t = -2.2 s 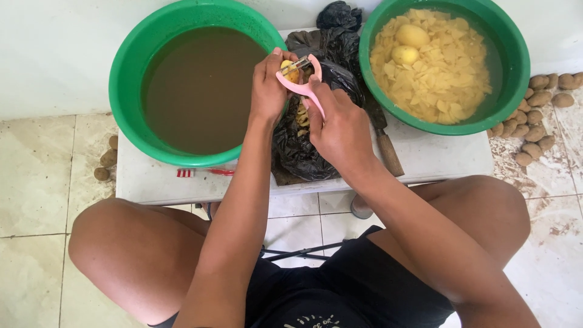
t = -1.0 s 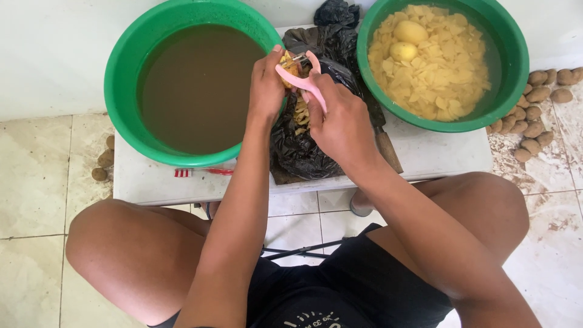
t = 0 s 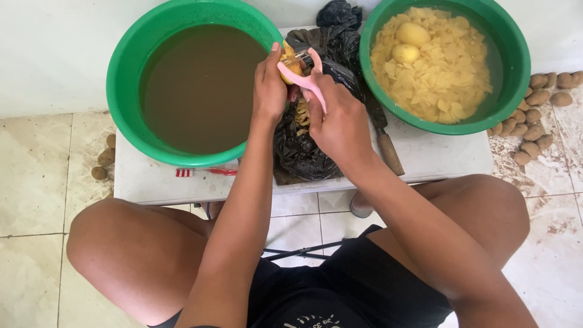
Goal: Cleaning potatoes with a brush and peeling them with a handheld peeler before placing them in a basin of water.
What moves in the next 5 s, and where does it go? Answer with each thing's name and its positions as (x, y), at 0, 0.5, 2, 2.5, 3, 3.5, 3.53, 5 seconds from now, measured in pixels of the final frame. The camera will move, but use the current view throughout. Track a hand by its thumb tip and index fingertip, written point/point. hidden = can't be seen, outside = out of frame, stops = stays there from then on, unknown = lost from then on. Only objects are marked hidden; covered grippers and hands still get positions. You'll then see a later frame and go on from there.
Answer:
pink Y-shaped peeler: (307, 81) (302, 87) (305, 85) (304, 95) (311, 87) (304, 90) (304, 91) (310, 83)
left hand: (278, 44)/(294, 78) (272, 52)/(291, 68) (273, 49)/(286, 69) (263, 49)/(284, 65) (272, 40)/(294, 65) (265, 47)/(285, 63) (265, 47)/(284, 63) (279, 50)/(297, 55)
right hand: (313, 95)/(313, 80) (308, 102)/(307, 82) (311, 99)/(309, 78) (307, 108)/(307, 87) (318, 103)/(315, 83) (310, 103)/(307, 83) (309, 103)/(307, 83) (313, 98)/(313, 80)

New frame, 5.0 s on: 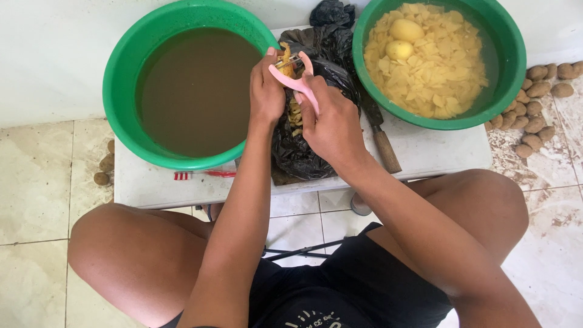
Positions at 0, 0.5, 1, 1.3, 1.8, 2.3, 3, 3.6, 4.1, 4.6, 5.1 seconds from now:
small partly peeled potato: (284, 67) (277, 71) (273, 71) (272, 71) (275, 66) (283, 67) (276, 73) (276, 73) (285, 64) (279, 65) (276, 68)
pink Y-shaped peeler: (301, 84) (292, 89) (288, 89) (288, 92) (292, 88) (297, 84) (290, 90) (292, 92) (304, 79) (296, 85) (294, 88)
left hand: (269, 52)/(288, 57) (261, 53)/(280, 59) (259, 51)/(279, 65) (258, 51)/(277, 60) (257, 46)/(282, 54) (265, 48)/(285, 68) (265, 57)/(276, 69) (267, 58)/(275, 66) (269, 46)/(288, 81) (261, 51)/(282, 74) (259, 52)/(285, 66)
right hand: (304, 98)/(303, 81) (298, 103)/(296, 83) (292, 105)/(294, 81) (291, 106)/(293, 84) (298, 101)/(296, 81) (301, 98)/(299, 77) (297, 104)/(294, 82) (296, 105)/(294, 88) (311, 94)/(308, 73) (300, 99)/(298, 78) (299, 100)/(297, 80)

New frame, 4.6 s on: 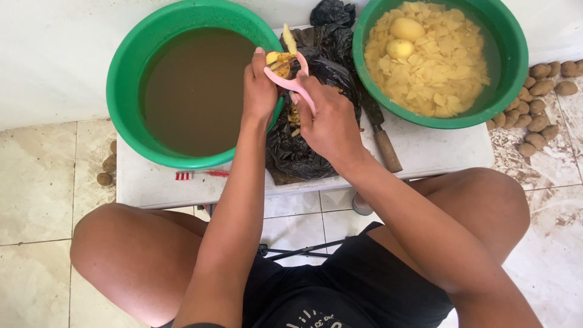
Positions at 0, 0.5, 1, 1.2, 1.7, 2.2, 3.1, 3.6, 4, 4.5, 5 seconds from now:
left hand: (260, 50)/(281, 74) (258, 51)/(284, 65) (253, 50)/(280, 56) (253, 48)/(280, 51) (257, 44)/(284, 45) (255, 46)/(278, 43) (263, 51)/(286, 53) (262, 49)/(283, 46) (265, 50)/(282, 42) (269, 56)/(277, 50) (262, 49)/(279, 44)

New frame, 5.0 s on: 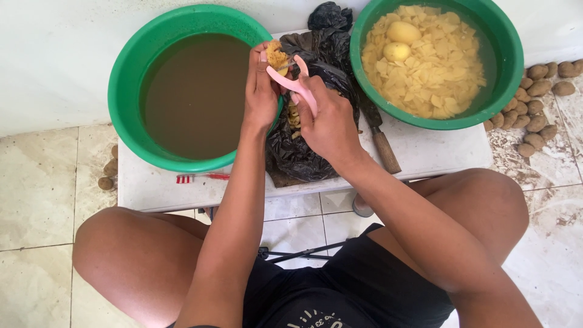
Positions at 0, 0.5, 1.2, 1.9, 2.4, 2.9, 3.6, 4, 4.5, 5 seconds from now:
small partly peeled potato: (277, 59) (279, 57) (286, 75) (284, 74) (268, 68) (285, 58) (284, 63) (288, 63) (286, 68) (283, 64)
pink Y-shaped peeler: (297, 85) (299, 85) (328, 103) (345, 88) (347, 66) (357, 52) (317, 70) (309, 74) (306, 73) (300, 79)
left hand: (261, 53)/(277, 48) (265, 52)/(273, 45) (295, 66)/(297, 68) (284, 61)/(295, 65) (267, 63)/(272, 51) (275, 63)/(293, 40) (295, 77)/(294, 39) (276, 56)/(298, 41) (272, 59)/(294, 46) (267, 51)/(290, 45)
right hand: (299, 97)/(301, 83) (300, 96)/(303, 85) (330, 111)/(333, 100) (348, 100)/(356, 79) (347, 75)/(358, 65) (355, 66)/(365, 38) (323, 85)/(322, 55) (315, 89)/(313, 61) (310, 89)/(312, 59) (303, 96)/(304, 67)

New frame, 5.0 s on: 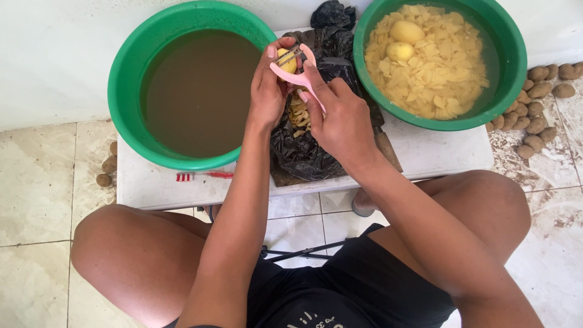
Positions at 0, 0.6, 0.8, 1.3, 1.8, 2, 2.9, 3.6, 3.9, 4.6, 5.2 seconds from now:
small partly peeled potato: (286, 62) (282, 62) (282, 61) (287, 63) (283, 63) (282, 64) (283, 69) (283, 68) (290, 72) stops
pink Y-shaped peeler: (303, 78) (300, 83) (306, 81) (305, 79) (303, 86) (301, 87) (302, 89) (330, 90) (331, 84) (337, 86) (349, 76)
left hand: (270, 49)/(294, 43) (258, 46)/(287, 47) (257, 44)/(293, 41) (274, 51)/(292, 52) (268, 48)/(288, 49) (264, 47)/(289, 52) (264, 50)/(286, 59) (281, 54)/(289, 54) (313, 66)/(306, 59) (310, 75)/(312, 66) (287, 64)/(304, 62)
right hand: (306, 95)/(308, 66) (303, 100)/(304, 68) (311, 97)/(311, 69) (310, 97)/(310, 66) (307, 102)/(306, 73) (307, 103)/(304, 75) (308, 104)/(304, 76) (338, 102)/(329, 67) (342, 97)/(331, 56) (348, 100)/(334, 59) (352, 89)/(352, 56)

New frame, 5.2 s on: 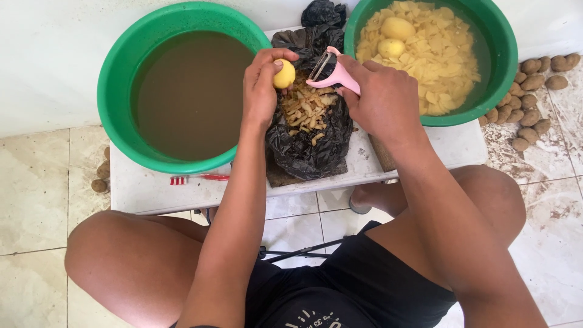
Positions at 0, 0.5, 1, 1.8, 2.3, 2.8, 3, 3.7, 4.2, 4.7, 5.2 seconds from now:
small partly peeled potato: (283, 74) (273, 68) (272, 67) (267, 62) (272, 64) (279, 66) (277, 68) (274, 69) (271, 69) (274, 67) (271, 73)
pink Y-shaped peeler: (339, 76) (303, 87) (308, 79) (293, 90) (299, 80) (302, 77) (301, 80) (295, 81) (291, 85) (293, 82) (288, 87)
left hand: (276, 65)/(293, 63) (265, 64)/(283, 47) (264, 64)/(277, 43) (253, 50)/(264, 39) (252, 46)/(280, 48) (260, 50)/(286, 44) (259, 50)/(285, 49) (261, 48)/(286, 56) (253, 48)/(278, 60) (255, 49)/(277, 57) (254, 54)/(275, 69)
right hand: (343, 88)/(342, 55) (310, 102)/(306, 74) (315, 93)/(310, 65) (298, 107)/(296, 78) (303, 99)/(304, 68) (307, 94)/(306, 63) (307, 97)/(305, 66) (299, 99)/(299, 69) (297, 103)/(295, 74) (297, 100)/(298, 71) (294, 105)/(293, 76)

